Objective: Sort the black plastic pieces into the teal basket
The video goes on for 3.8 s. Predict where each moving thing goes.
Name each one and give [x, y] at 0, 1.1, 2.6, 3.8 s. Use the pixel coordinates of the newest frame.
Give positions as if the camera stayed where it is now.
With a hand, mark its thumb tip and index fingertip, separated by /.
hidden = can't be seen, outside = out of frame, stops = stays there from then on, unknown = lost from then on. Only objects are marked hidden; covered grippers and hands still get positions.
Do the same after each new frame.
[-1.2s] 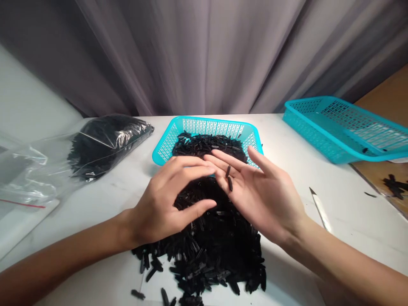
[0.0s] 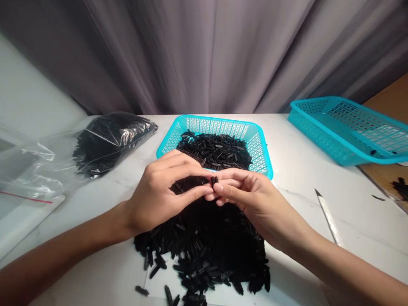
left hand: [211, 189]/[212, 174] [208, 182]/[209, 180] [209, 184]/[207, 183] [214, 212]/[215, 184]
right hand: [213, 187]/[209, 182] [220, 177]/[216, 174] [218, 189]/[219, 183] [237, 160]/[230, 146]

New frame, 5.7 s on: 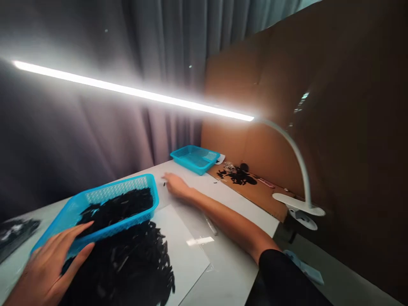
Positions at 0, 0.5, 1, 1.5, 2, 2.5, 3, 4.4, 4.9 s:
right hand: [159, 182]/[160, 175] [162, 183]/[163, 176] [212, 168]/[213, 167] outside/[95, 263] [120, 270]/[104, 257] [143, 247]/[137, 233] [129, 260]/[127, 249] [131, 254]/[127, 257] [129, 258]/[128, 259]

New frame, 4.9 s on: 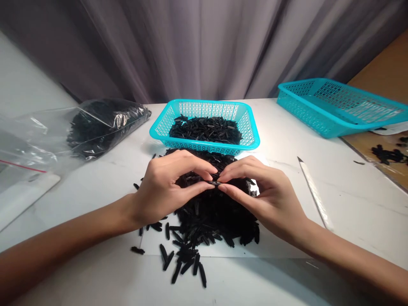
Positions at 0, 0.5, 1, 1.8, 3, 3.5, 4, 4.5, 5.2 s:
left hand: [211, 181]/[213, 175] [210, 182]/[216, 175] [196, 199]/[201, 167] [192, 173]/[199, 167] [205, 171]/[203, 167] [202, 170]/[203, 168] [205, 171]/[200, 163] [199, 165]/[198, 157] [190, 175]/[193, 174]
right hand: [223, 184]/[222, 185] [223, 187]/[223, 188] [220, 136]/[216, 128] [214, 168]/[212, 167] [211, 171]/[209, 171] [209, 174]/[209, 172] [211, 173]/[213, 172] [213, 171]/[213, 172] [203, 175]/[202, 165]

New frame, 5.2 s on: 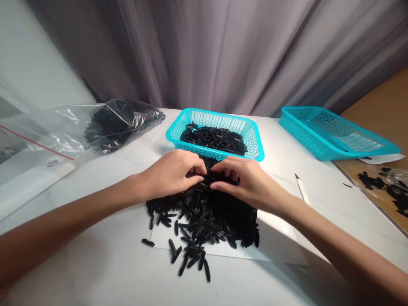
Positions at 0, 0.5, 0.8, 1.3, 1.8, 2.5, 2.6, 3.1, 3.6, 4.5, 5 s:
small black plastic piece: hidden [220, 175] [219, 171] [220, 172] [223, 169] [224, 168] [225, 169] [224, 170] [224, 173] [224, 174] [224, 177]
left hand: [201, 178]/[203, 178] [216, 177]/[219, 175] [216, 173]/[215, 169] [219, 174]/[214, 172] [217, 168]/[216, 169] [216, 168]/[220, 167] [215, 168]/[221, 171] [213, 168]/[217, 171] [212, 169]/[216, 175] stops
right hand: [213, 180]/[213, 170] [217, 179]/[217, 178] [221, 177]/[221, 174] [224, 178]/[226, 176] [229, 176]/[233, 176] [230, 174]/[231, 175] [229, 175]/[230, 175] [230, 175]/[230, 175] [230, 177]/[230, 179] [231, 178]/[230, 181] [232, 181]/[233, 186]

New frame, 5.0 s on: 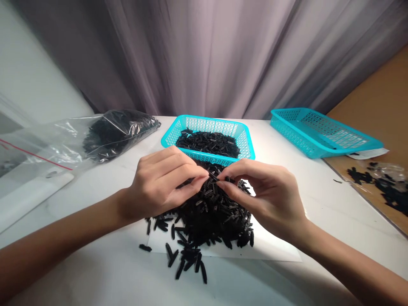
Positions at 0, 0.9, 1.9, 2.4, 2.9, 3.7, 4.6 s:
small black plastic piece: [213, 178] [207, 166] [217, 174] [218, 174] [216, 173] [217, 175] [216, 180]
left hand: [202, 174]/[207, 178] [206, 165]/[203, 165] [212, 177]/[210, 174] [213, 178]/[211, 174] [209, 169]/[207, 178] [213, 171]/[211, 182] [216, 184]/[215, 178]
right hand: [222, 182]/[222, 186] [211, 184]/[209, 166] [221, 177]/[221, 176] [222, 177]/[221, 175] [221, 176]/[220, 180] [220, 178]/[219, 180] [217, 179]/[217, 182]

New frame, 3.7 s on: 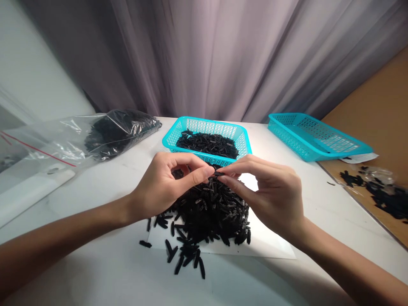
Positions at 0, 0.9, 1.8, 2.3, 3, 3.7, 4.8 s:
slim silver craft knife: hidden hidden [311, 227] [318, 234] [341, 261] [340, 264] [294, 275]
small black plastic piece: [217, 173] [216, 177] [222, 180] [224, 183] [226, 186] [225, 187] [232, 206]
left hand: [214, 168]/[212, 179] [217, 181]/[216, 175] [223, 184]/[218, 180] [227, 187]/[220, 181] [229, 192]/[221, 186] [227, 198]/[220, 187] [233, 208]/[223, 205]
right hand: [220, 176]/[219, 178] [217, 177]/[217, 179] [306, 195]/[290, 204] unknown

